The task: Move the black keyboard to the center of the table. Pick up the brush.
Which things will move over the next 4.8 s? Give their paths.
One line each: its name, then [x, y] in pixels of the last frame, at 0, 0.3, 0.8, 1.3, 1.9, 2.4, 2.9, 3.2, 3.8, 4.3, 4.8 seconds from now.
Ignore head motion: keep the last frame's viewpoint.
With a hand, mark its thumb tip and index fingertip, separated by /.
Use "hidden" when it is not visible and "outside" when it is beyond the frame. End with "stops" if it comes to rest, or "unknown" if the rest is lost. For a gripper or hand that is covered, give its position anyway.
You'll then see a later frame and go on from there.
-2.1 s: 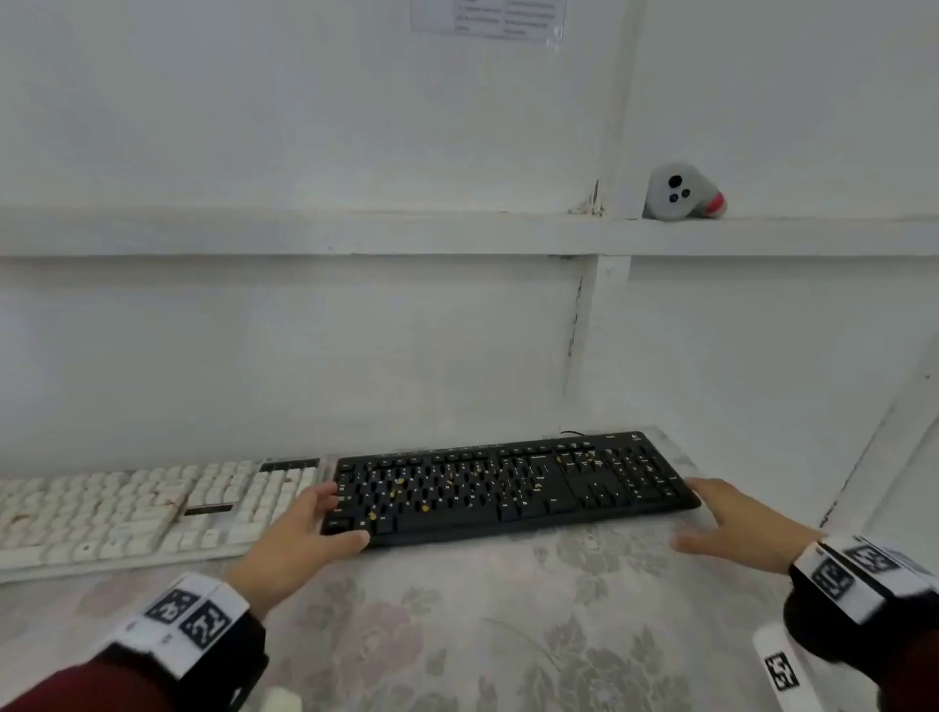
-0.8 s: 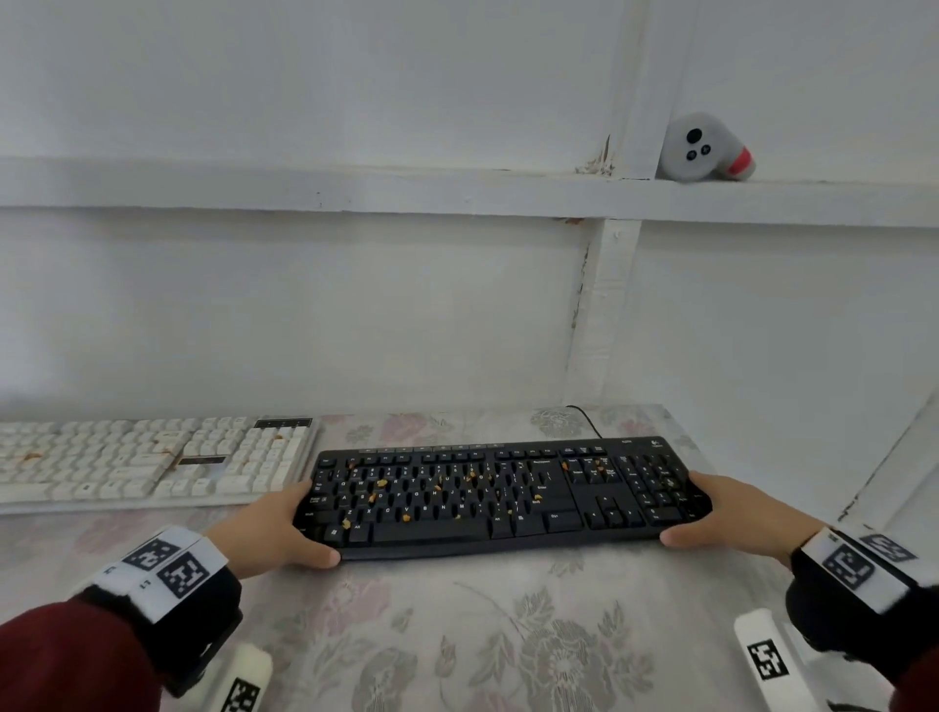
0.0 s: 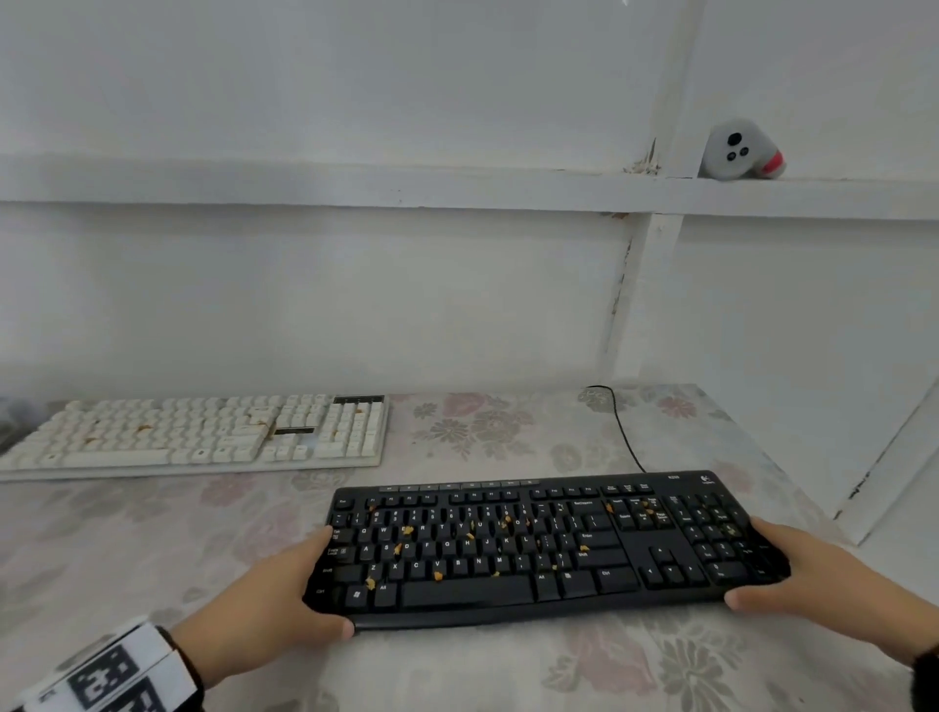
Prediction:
black keyboard: [541, 548] [466, 567] [368, 579] [328, 585] [331, 583] [308, 581] stops
clear plastic container: [12, 423] [12, 423] [12, 423] [12, 423] [12, 423] [12, 423] [2, 440] [21, 443] outside outside outside
left hand: [364, 643]/[354, 525] [252, 658]/[263, 531] [111, 680]/[148, 542] [4, 706]/[102, 553] outside/[56, 529] outside outside outside outside outside outside
right hand: [723, 611]/[714, 542] [630, 644]/[665, 537] [538, 638]/[558, 567] [501, 648]/[517, 568] [322, 619]/[448, 505] outside/[71, 447] outside outside outside outside outside

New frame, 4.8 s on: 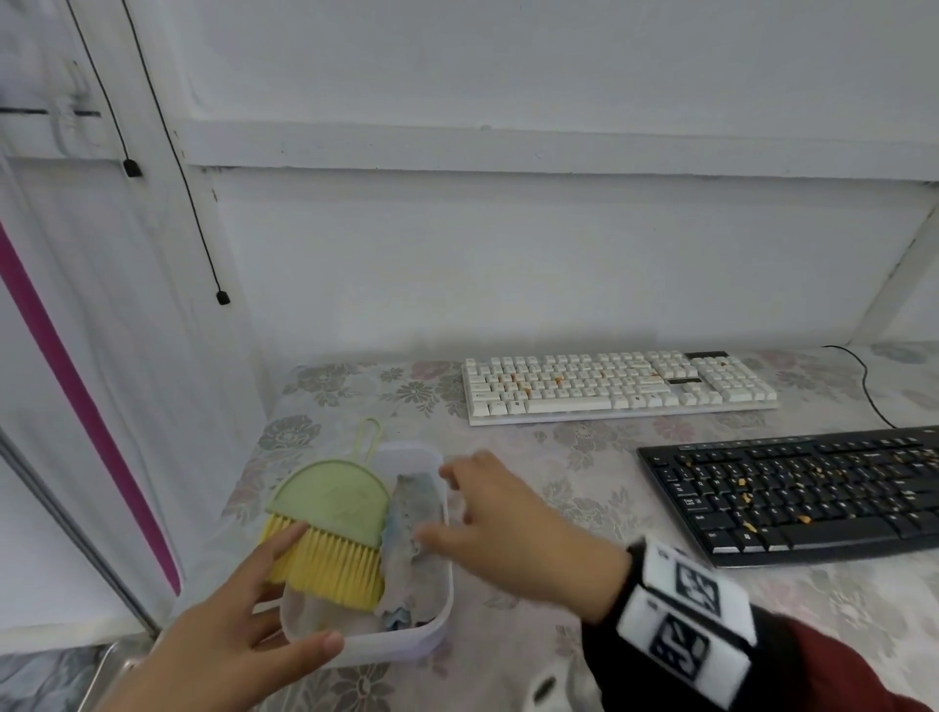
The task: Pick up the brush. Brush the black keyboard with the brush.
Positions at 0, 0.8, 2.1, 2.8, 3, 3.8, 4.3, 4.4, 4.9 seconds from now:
green hand brush with yellow bristles: [330, 521] [331, 518] outside outside outside outside outside outside outside
clear plastic container: [368, 558] [368, 572] [499, 479] [499, 479] [499, 479] [499, 479] [499, 479] [499, 479] hidden
left hand: [340, 682]/[328, 509] [322, 708]/[336, 510] [870, 517]/[700, 432] [812, 572]/[695, 454] [783, 569]/[699, 446] [767, 584]/[681, 442] [776, 587]/[674, 446] [791, 594]/[681, 449] [812, 600]/[693, 450]
right hand: [408, 525]/[426, 466] [371, 478]/[380, 478] [936, 354]/outside outside outside outside outside outside outside

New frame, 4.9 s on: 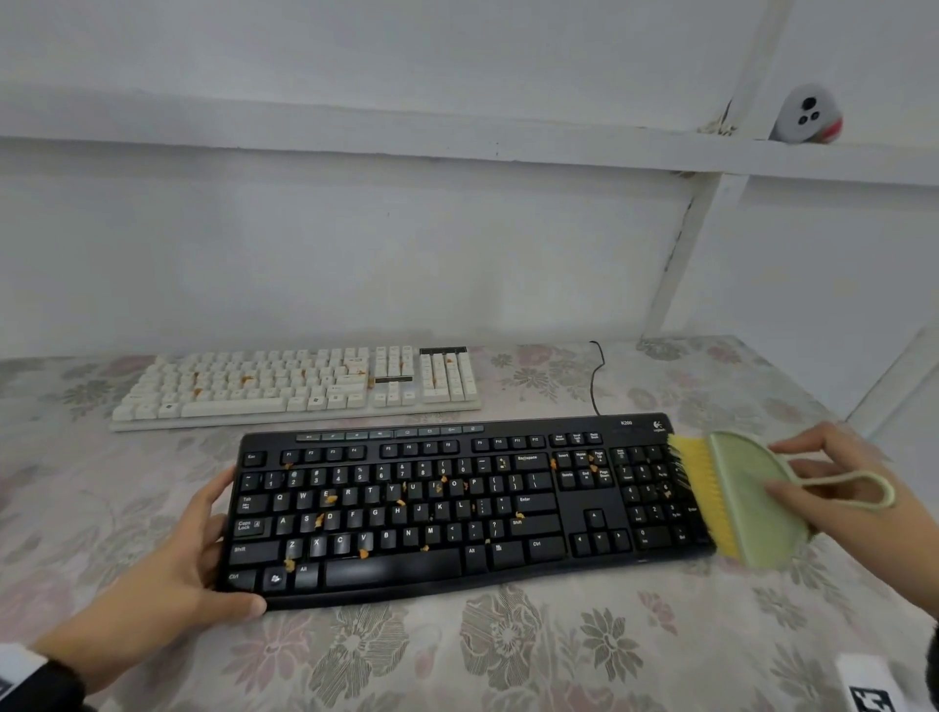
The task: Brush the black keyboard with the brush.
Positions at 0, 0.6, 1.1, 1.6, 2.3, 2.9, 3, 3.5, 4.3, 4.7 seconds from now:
green hand brush with yellow bristles: [741, 498] [741, 503] [743, 511] [710, 487] [730, 501] [722, 447] [714, 414] [720, 440] [698, 480] [705, 451]
right hand: [763, 481]/[768, 458] [764, 478]/[748, 444] [756, 483]/[753, 457] [721, 466]/[715, 446] [740, 473]/[728, 443] [742, 424]/[740, 397] [738, 403]/[740, 372] [741, 413]/[743, 392] [718, 449]/[712, 435] [726, 415]/[718, 393]

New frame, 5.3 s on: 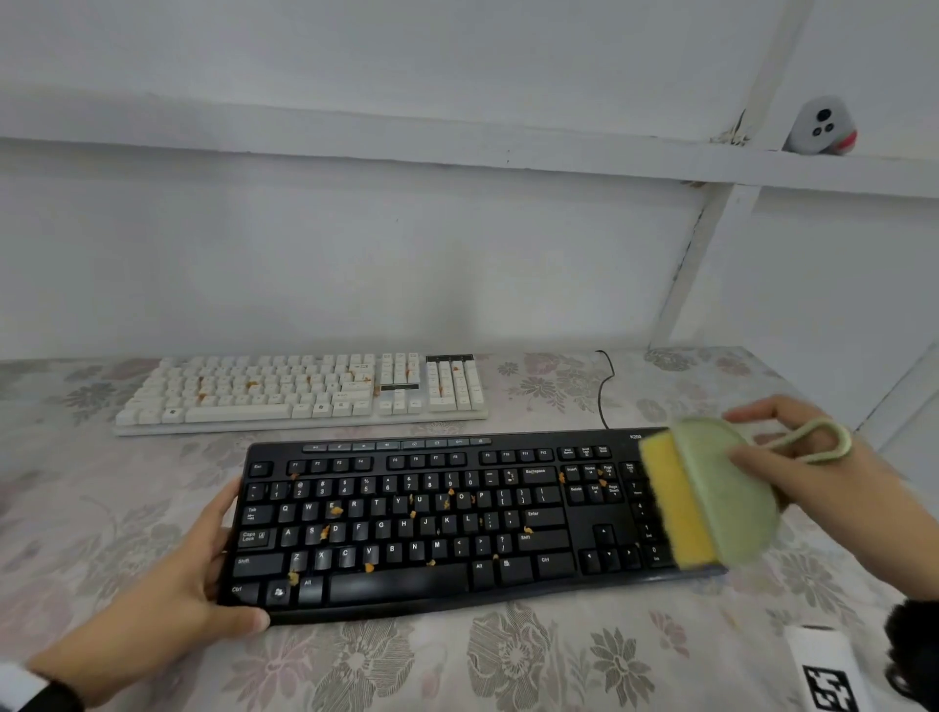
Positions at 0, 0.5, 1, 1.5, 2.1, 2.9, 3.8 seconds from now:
green hand brush with yellow bristles: [710, 492] [714, 531] [713, 529] [682, 530] [678, 510] [646, 470] [657, 467]
right hand: [728, 450]/[718, 429] [715, 475]/[702, 460] [722, 481]/[714, 462] [684, 487]/[675, 472] [690, 462]/[683, 447] [665, 441]/[662, 422] [678, 437]/[674, 418]

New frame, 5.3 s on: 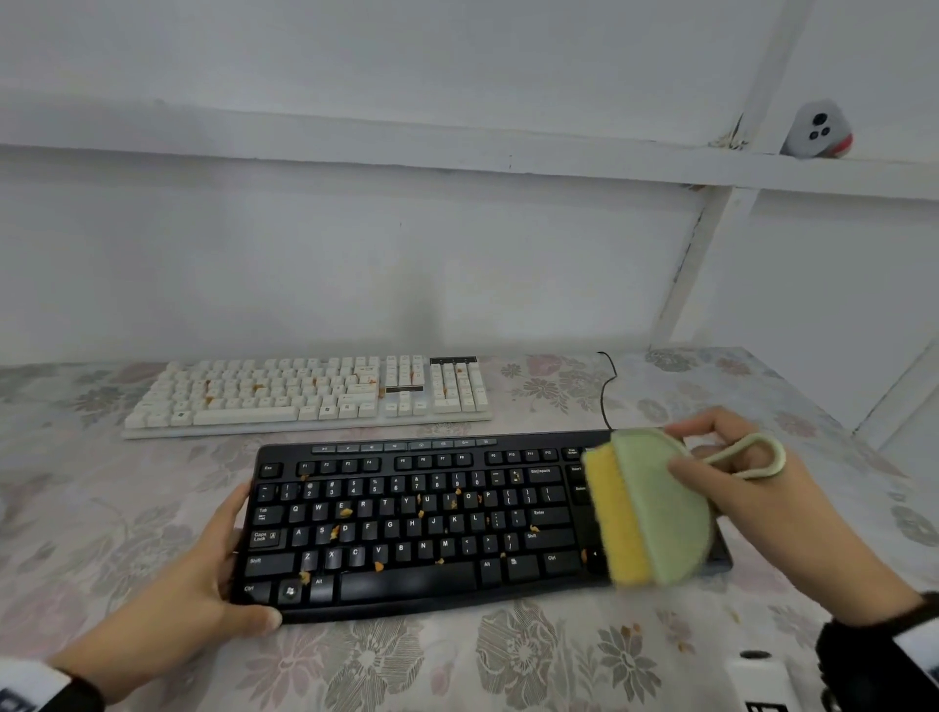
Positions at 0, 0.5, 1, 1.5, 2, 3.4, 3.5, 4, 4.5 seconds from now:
green hand brush with yellow bristles: [650, 506] [639, 481] [626, 515] [623, 517] [629, 546] [580, 487] [576, 522] [556, 489] [560, 484]
right hand: [666, 458]/[658, 441] [657, 440]/[652, 423] [633, 460]/[630, 449] [634, 463]/[628, 451] [624, 480]/[619, 473] [597, 449]/[595, 432] [588, 482]/[584, 472] [574, 453]/[571, 441] [582, 445]/[582, 431]

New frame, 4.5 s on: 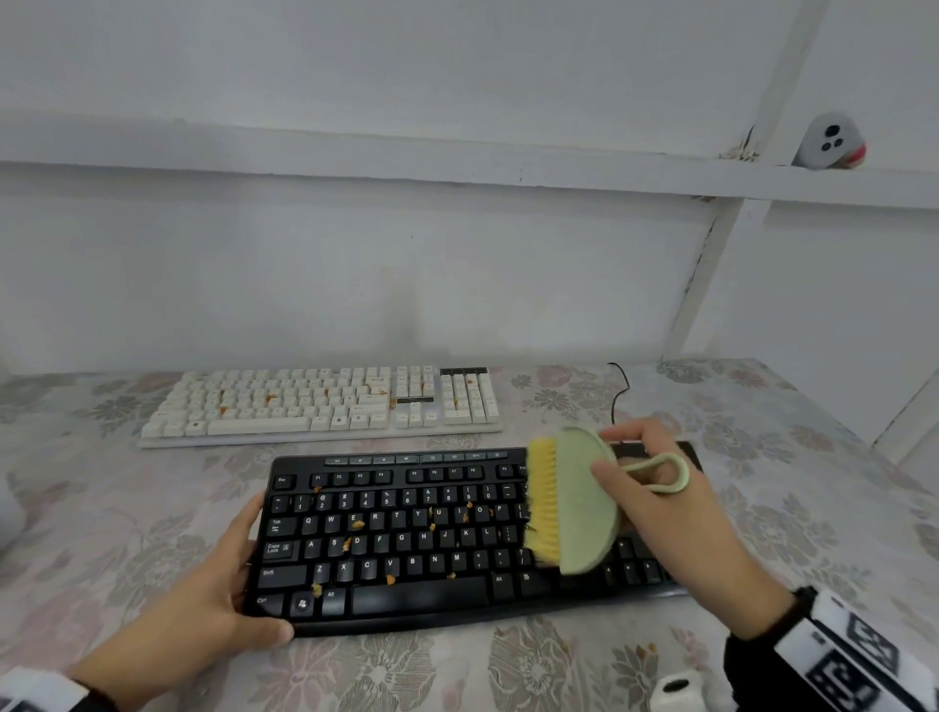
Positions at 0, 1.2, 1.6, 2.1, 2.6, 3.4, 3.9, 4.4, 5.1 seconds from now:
green hand brush with yellow bristles: [574, 499] [551, 531] [563, 488] [555, 477] [529, 510] [527, 542] [501, 529] [505, 518] [507, 565]
right hand: [595, 460]/[596, 446] [567, 489]/[563, 480] [584, 451]/[583, 439] [578, 438]/[576, 422] [547, 456]/[546, 446] [540, 495]/[537, 485] [514, 487]/[513, 476] [517, 477]/[516, 467] [512, 497]/[511, 487]

